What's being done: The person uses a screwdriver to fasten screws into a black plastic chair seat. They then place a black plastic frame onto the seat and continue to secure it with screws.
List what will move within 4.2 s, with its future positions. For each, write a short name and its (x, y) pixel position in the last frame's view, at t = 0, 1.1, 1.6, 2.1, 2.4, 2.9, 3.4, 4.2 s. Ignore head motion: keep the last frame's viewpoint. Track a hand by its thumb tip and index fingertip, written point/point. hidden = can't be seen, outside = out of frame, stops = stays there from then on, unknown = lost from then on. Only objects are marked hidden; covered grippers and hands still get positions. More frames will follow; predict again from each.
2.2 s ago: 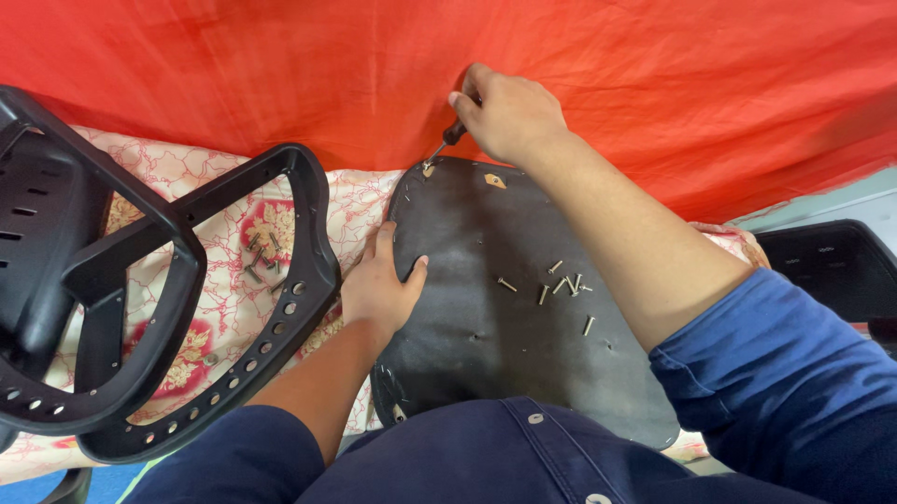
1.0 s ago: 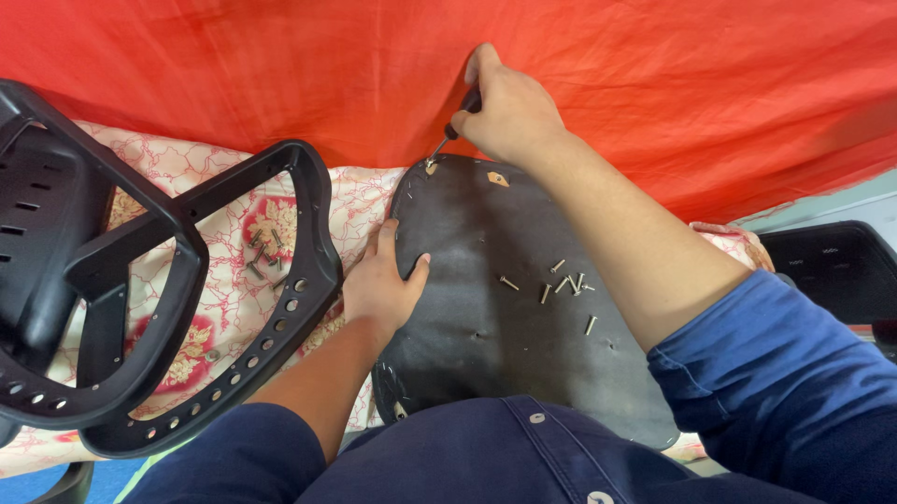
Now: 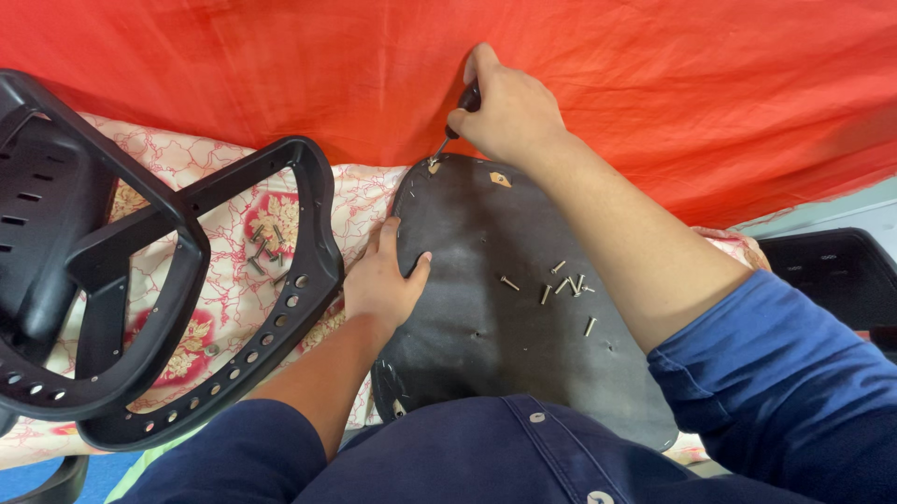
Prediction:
right hand: (460, 121)/(480, 84) (459, 96)/(470, 93) (462, 111)/(483, 76) (462, 122)/(482, 78) (449, 93)/(481, 95) (454, 98)/(479, 93) (463, 115)/(488, 85) (453, 96)/(484, 88)

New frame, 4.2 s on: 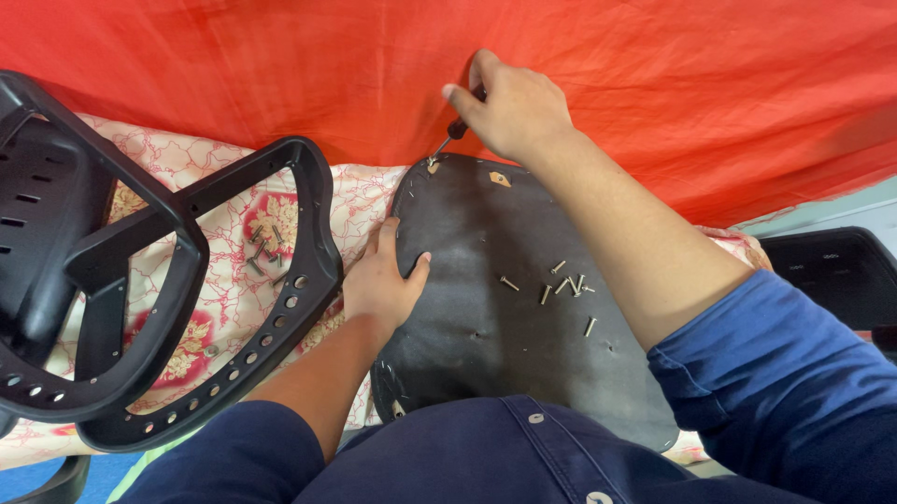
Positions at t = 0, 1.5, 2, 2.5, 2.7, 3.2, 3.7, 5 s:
right hand: (452, 96)/(484, 89) (456, 96)/(484, 79) (460, 106)/(476, 84) (462, 118)/(482, 83) (460, 106)/(479, 80) (458, 89)/(467, 75) (459, 98)/(475, 83) (463, 118)/(480, 86)

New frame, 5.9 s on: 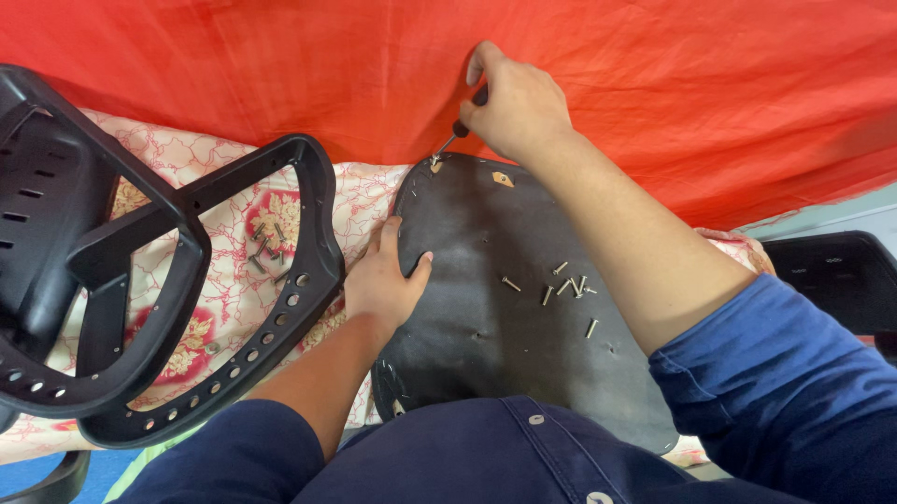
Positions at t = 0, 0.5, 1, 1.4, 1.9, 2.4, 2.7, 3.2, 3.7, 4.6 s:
left hand: (428, 257)/(392, 217) (426, 261)/(393, 220) (426, 260)/(392, 220) (427, 263)/(393, 222) (435, 271)/(396, 219) (445, 278)/(398, 211) (444, 280)/(396, 212) (442, 281)/(395, 213) (441, 283)/(396, 219) (435, 277)/(391, 217)
right hand: (468, 110)/(481, 79) (465, 85)/(481, 92) (459, 94)/(478, 87) (456, 100)/(477, 92) (460, 96)/(475, 89) (464, 90)/(482, 83) (471, 103)/(489, 77) (464, 102)/(469, 70) (465, 122)/(477, 85) (464, 105)/(477, 84)

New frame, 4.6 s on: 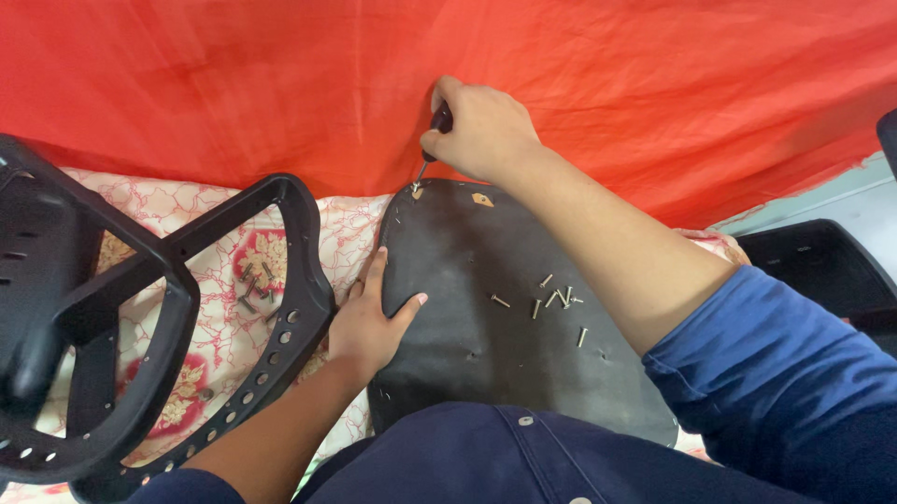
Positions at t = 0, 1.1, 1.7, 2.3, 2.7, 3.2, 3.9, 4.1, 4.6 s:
black-handled screwdriver: (432, 147) (434, 145) (435, 136) (446, 145) (540, 194) (566, 231) (553, 245) (548, 250) (541, 270)
silver screw: (416, 186) (412, 179) (412, 178) (414, 179) (427, 180) (432, 184) (476, 238) (482, 283) hidden
left hand: (422, 301)/(375, 246) (415, 299)/(374, 246) (400, 256)/(376, 242) (415, 193)/(408, 169) (421, 191)/(419, 180) (425, 198)/(419, 184) (456, 237)/(432, 253) (459, 284)/(441, 298) (446, 311)/(442, 279)
right hand: (434, 137)/(445, 116) (430, 123)/(445, 112) (441, 136)/(449, 99) (459, 136)/(461, 112) (554, 188)/(561, 165) (581, 229)/(590, 213) (564, 255)/(572, 234) (559, 266)/(561, 236) (546, 291)/(540, 267)

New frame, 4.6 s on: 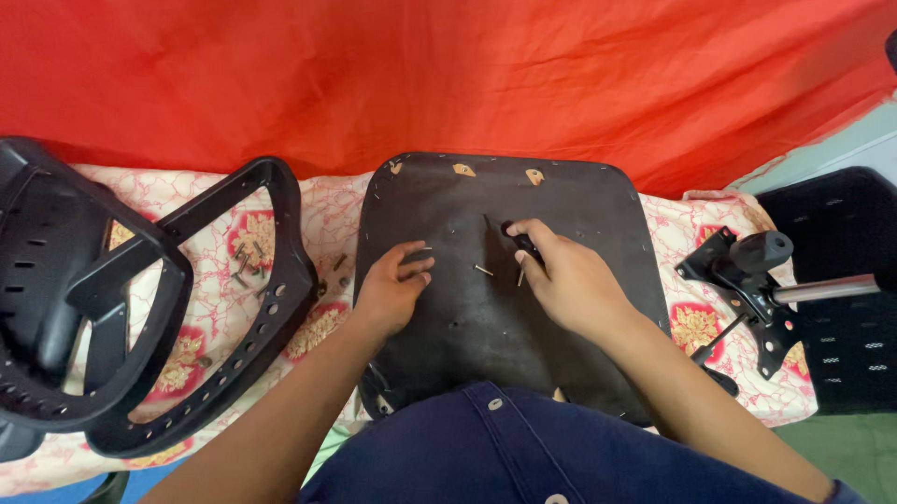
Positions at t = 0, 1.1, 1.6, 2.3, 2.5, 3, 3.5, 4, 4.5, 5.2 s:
black-handled screwdriver: (513, 234) (570, 267) (566, 267) (572, 259) (574, 261) (576, 262) (616, 257) (642, 270) (611, 293) (526, 276)
black plastic armrest frame with holes: (77, 287) (77, 287) (77, 287) (64, 273) (68, 278) (100, 272) (327, 265) (433, 279) (439, 267) (444, 273)
left hand: (427, 276)/(424, 244) (379, 307)/(362, 295) (284, 280)/(237, 277) (206, 322)/(165, 318) (207, 327)/(175, 336) (231, 329)/(198, 343) (381, 397)/(346, 392) (437, 409)/(412, 389) (445, 393)/(416, 377) (456, 395)/(414, 384)
right hand: (518, 256)/(513, 230) (589, 259)/(590, 250) (578, 261)/(582, 250) (588, 250)/(592, 244) (588, 252)/(593, 246) (598, 256)/(599, 248) (638, 243)/(637, 244) (666, 254)/(661, 261) (657, 274)/(636, 277) (558, 290)/(543, 273)

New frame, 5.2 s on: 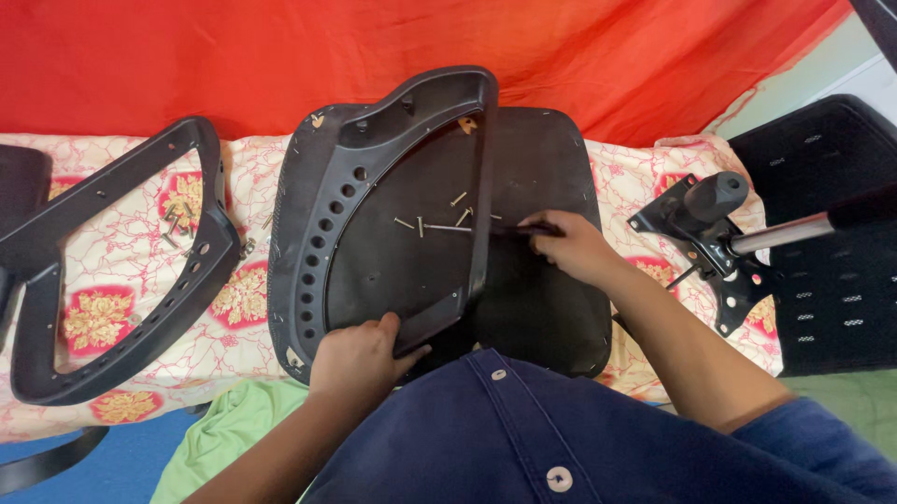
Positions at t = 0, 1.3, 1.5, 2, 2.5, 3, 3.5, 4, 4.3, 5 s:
black-handled screwdriver: (498, 230) (464, 220) (481, 203) (567, 163) (481, 187) (450, 178) (423, 172) (416, 160) stops
black plastic armrest frame with holes: (392, 217) (385, 207) (385, 218) (384, 228) (391, 230) (401, 233) (417, 228) stops
left hand: (427, 351)/(385, 342) (430, 348)/(383, 340) (429, 353)/(383, 344) (436, 350)/(387, 344) (447, 353)/(416, 337) (418, 277)/(397, 249) (389, 245)/(361, 188) (384, 241)/(347, 186) stops
right hand: (530, 241)/(516, 226) (486, 241)/(487, 220) (499, 219)/(508, 203) (584, 170)/(600, 164) (497, 173)/(514, 180) (450, 172)/(473, 160) (424, 163)/(448, 153) (411, 152)/(438, 131) (414, 157)/(440, 117) (419, 151)/(444, 116)

